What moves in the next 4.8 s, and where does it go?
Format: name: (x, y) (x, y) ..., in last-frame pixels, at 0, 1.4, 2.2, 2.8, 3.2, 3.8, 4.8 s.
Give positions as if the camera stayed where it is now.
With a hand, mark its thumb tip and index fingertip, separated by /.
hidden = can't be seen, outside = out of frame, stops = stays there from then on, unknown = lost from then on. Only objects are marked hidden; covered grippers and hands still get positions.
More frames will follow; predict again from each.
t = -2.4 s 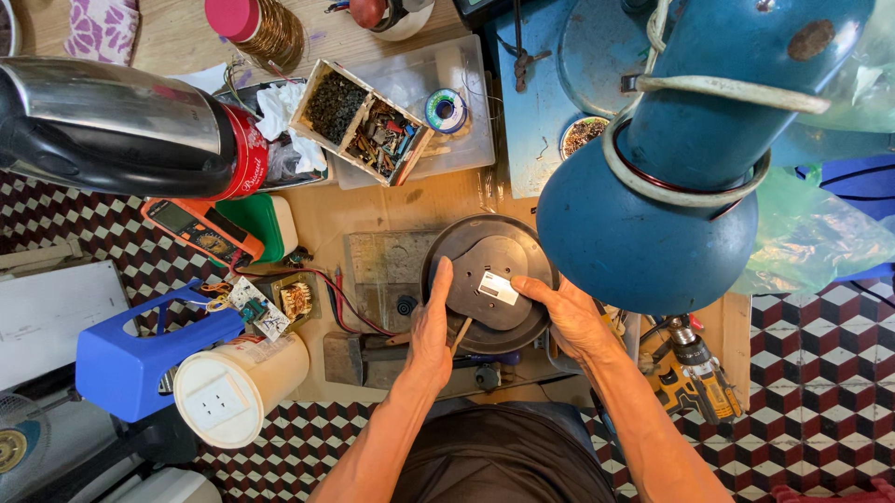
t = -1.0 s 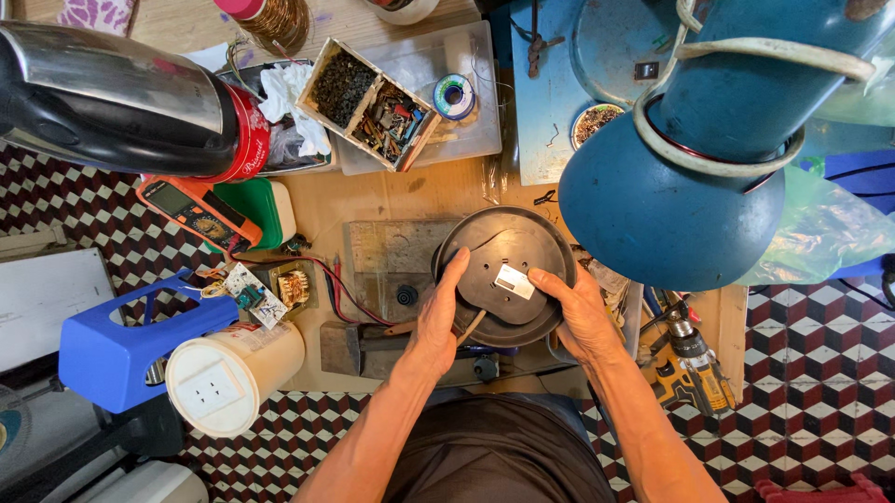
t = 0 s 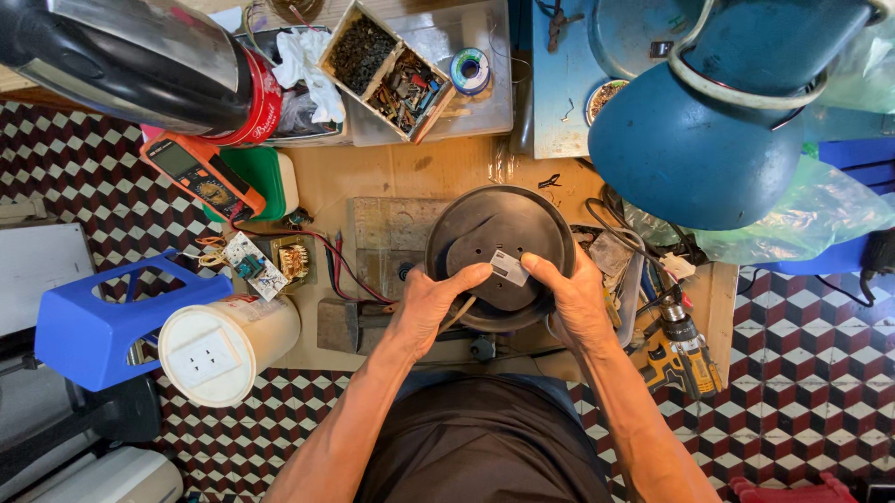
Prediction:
round black kettle base with cord: (501, 258) (486, 423) (483, 402) (481, 398) (480, 393) (520, 361) (558, 280)
left hand: (482, 272)/(484, 261) (456, 458)/(472, 459) (457, 453)/(469, 436) (433, 410)/(446, 400) (441, 418)/(455, 412) (479, 391)/(495, 377) (534, 319)/(559, 301)
right hand: (530, 261)/(531, 238) (531, 418)/(535, 361) (520, 402)/(531, 348) (523, 394)/(525, 344) (522, 382)/(519, 343) (563, 344)/(561, 314) (586, 248)/(570, 215)

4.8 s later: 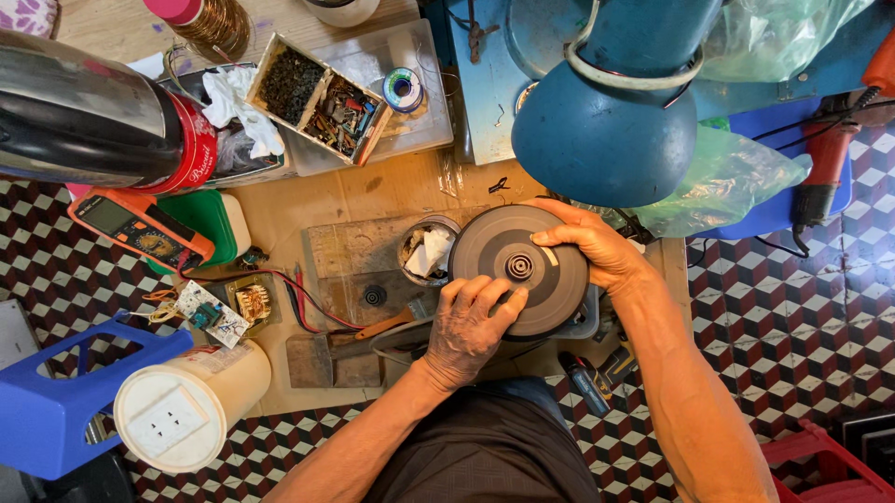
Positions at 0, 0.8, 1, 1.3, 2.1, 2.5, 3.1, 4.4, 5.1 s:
round black kettle base with cord: (519, 270) (516, 264) (515, 268) (512, 283) (487, 265) (485, 274) (478, 285) (417, 243) (461, 252)
left hand: (503, 312)/(522, 289) (525, 360)/(507, 292) (478, 262)/(459, 229) (484, 266)/(493, 246) (463, 273)/(465, 254) (460, 287)/(467, 267) (455, 283)/(460, 265) (389, 256)/(391, 229) (435, 263)/(443, 252)
right hand: (540, 235)/(521, 207) (536, 230)/(518, 200) (532, 234)/(514, 203) (528, 248)/(501, 214) (523, 264)/(517, 234) (521, 271)/(517, 248) (511, 275)/(504, 250) (555, 320)/(558, 301) (451, 268)/(472, 246)

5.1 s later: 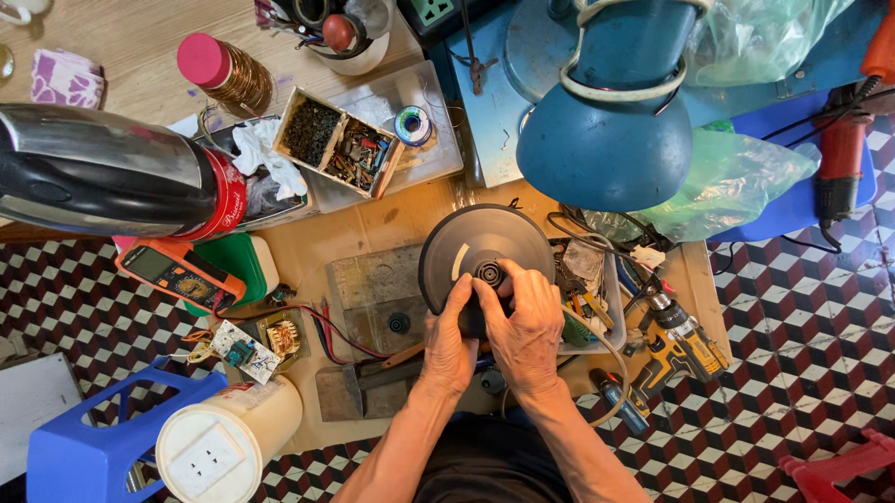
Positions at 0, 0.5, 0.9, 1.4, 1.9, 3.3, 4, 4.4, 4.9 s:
left hand: (463, 283)/(469, 272) (460, 271)/(471, 258) (457, 271)/(474, 261) (462, 270)/(473, 258) (460, 270)/(473, 260) (476, 279)/(433, 238) (502, 279)/(487, 251) (501, 282)/(486, 257) (487, 285)/(472, 262)
right hand: (480, 286)/(499, 263) (485, 270)/(502, 249) (485, 269)/(503, 249) (485, 276)/(498, 250) (492, 284)/(502, 252) (534, 241)/(522, 235) (542, 241)/(529, 234) (548, 237)/(539, 238) (537, 244)/(524, 247)

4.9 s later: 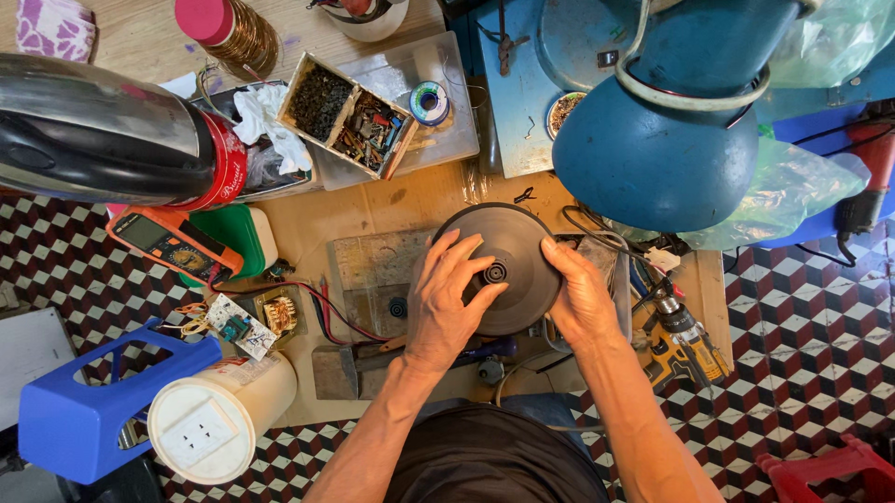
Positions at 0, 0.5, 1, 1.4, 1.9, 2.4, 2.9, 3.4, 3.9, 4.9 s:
round black kettle base with cord: (495, 268) (515, 308) (448, 269) stops
left hand: (500, 288)/(486, 263) (520, 330)/(513, 302) (449, 287)/(436, 266) stops
right hand: (553, 245)/(539, 246) (577, 290)/(565, 280) (494, 246)/(490, 244) (495, 245)/(493, 244) (495, 246)/(495, 232) (501, 240)/(502, 232) (499, 233)/(499, 226) (490, 241)/(497, 234) (467, 258)/(492, 237) (482, 246)/(495, 249)

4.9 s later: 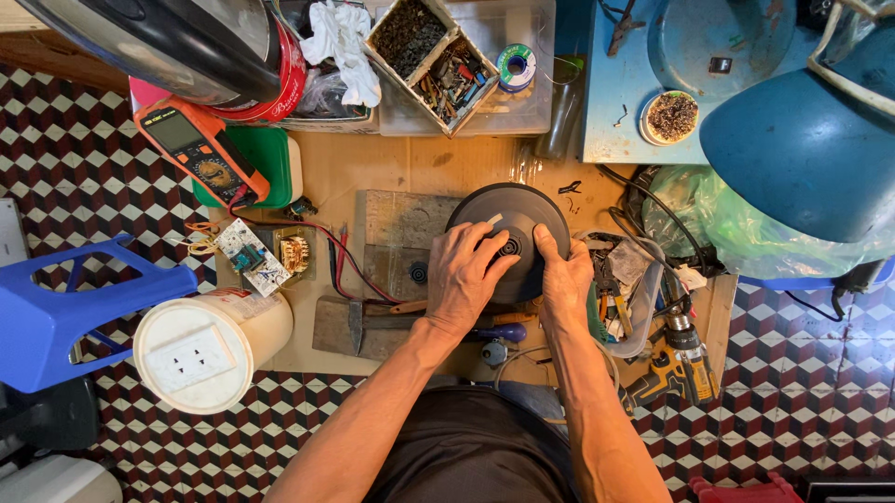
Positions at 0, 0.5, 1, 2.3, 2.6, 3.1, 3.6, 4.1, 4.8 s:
right hand: (542, 230)/(548, 236) (540, 229)/(547, 239) (537, 229)/(545, 243) (539, 231)/(548, 241) (540, 234)/(547, 248) stops

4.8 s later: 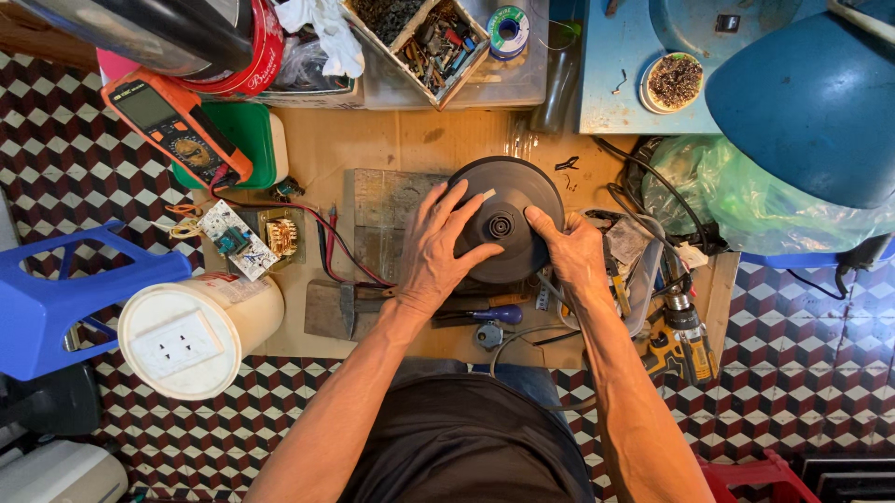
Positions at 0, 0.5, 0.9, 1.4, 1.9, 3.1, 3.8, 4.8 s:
round black kettle base with cord: (501, 221) (498, 218) (495, 222) (491, 221) (491, 219) (480, 229) stops
left hand: (497, 253)/(480, 197) (491, 255)/(465, 187) (490, 255)/(464, 185) (484, 253)/(460, 186) (486, 253)/(460, 186) (372, 251)/(368, 237) (358, 270)/(353, 262) (378, 264)/(369, 263)
right hand: (531, 211)/(538, 229) (529, 209)/(540, 224) (526, 211)/(544, 215) (487, 243)/(520, 211) (489, 234)/(512, 213) (481, 244)/(497, 225) stops

